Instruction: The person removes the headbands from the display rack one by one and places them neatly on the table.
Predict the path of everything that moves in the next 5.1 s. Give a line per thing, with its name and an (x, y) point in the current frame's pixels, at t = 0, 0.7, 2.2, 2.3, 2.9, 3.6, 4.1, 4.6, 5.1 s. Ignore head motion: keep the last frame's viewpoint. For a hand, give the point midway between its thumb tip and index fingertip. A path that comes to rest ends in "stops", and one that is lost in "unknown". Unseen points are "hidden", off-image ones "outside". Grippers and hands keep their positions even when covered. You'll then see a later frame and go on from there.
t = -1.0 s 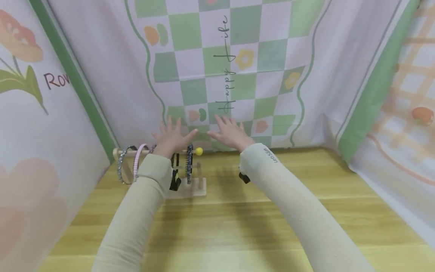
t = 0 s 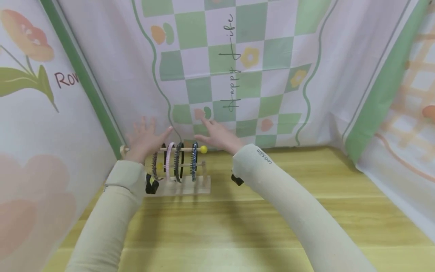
black headband with blue rhinestones: (194, 160) (194, 160) (194, 160) (194, 160) (194, 160) (195, 161) (197, 157) (199, 151) (204, 144)
left hand: (171, 121) (145, 132) (137, 175) (140, 179) (149, 188) stops
right hand: (205, 125) (201, 131) (198, 143) (199, 144) (198, 145) (198, 148) (201, 142) (202, 136) (208, 129)

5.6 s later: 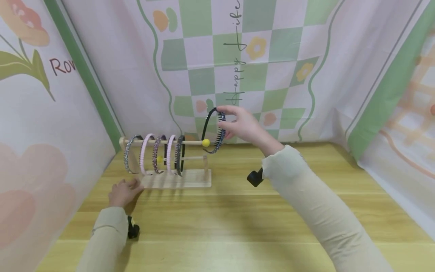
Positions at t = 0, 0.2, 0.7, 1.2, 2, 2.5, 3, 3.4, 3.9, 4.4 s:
black headband with blue rhinestones: (219, 132) (224, 133) (234, 138) (238, 147) (239, 158) (235, 165) (235, 168) (234, 169) (235, 169) (229, 169)
right hand: (226, 116) (232, 116) (243, 123) (249, 135) (252, 150) (253, 162) (249, 174) (247, 175) (247, 175) (244, 164)

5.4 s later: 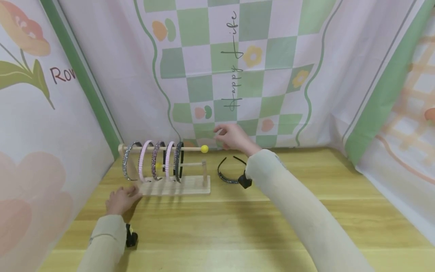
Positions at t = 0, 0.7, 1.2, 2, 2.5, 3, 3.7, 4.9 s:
dark toothed headband: (177, 162) (177, 162) (177, 162) (179, 161) (184, 156) (190, 149) (210, 138) (267, 145)
right hand: (222, 135) (197, 137) (186, 146) (183, 151) (188, 144) (195, 136) (217, 126) (279, 134)

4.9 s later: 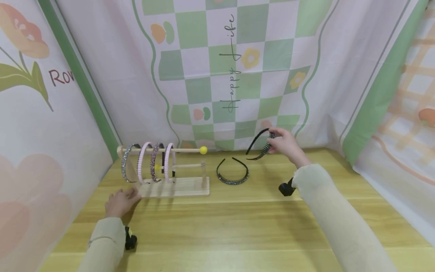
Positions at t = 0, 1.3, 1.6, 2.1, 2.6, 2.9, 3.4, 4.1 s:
dark toothed headband: (265, 146) (270, 171) (269, 173) (266, 174) stops
right hand: (278, 134) (286, 176) (281, 178) (276, 179) (276, 168) (273, 157) (260, 141) (230, 124)

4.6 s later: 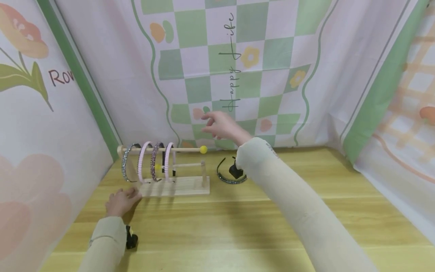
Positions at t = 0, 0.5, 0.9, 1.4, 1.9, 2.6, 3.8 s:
pale pink headband with black teeth: (167, 162) (167, 162) (167, 162) (167, 162) (168, 162) (173, 159) (197, 140)
right hand: (210, 124) (195, 130) (184, 136) (175, 147) (172, 151) (176, 148) (203, 127)

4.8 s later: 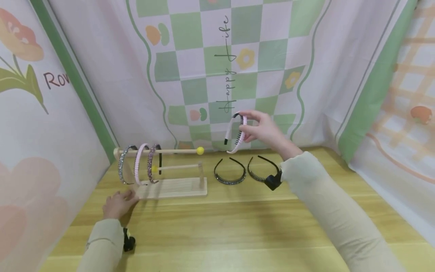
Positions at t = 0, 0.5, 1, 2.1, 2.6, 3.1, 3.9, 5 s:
pale pink headband with black teeth: (239, 134) (263, 134) (284, 141) (298, 158) (296, 167) (298, 171) (294, 172) (294, 172)
right hand: (248, 120) (274, 120) (298, 129) (317, 152) (314, 170) (313, 179) (309, 161) (259, 118)

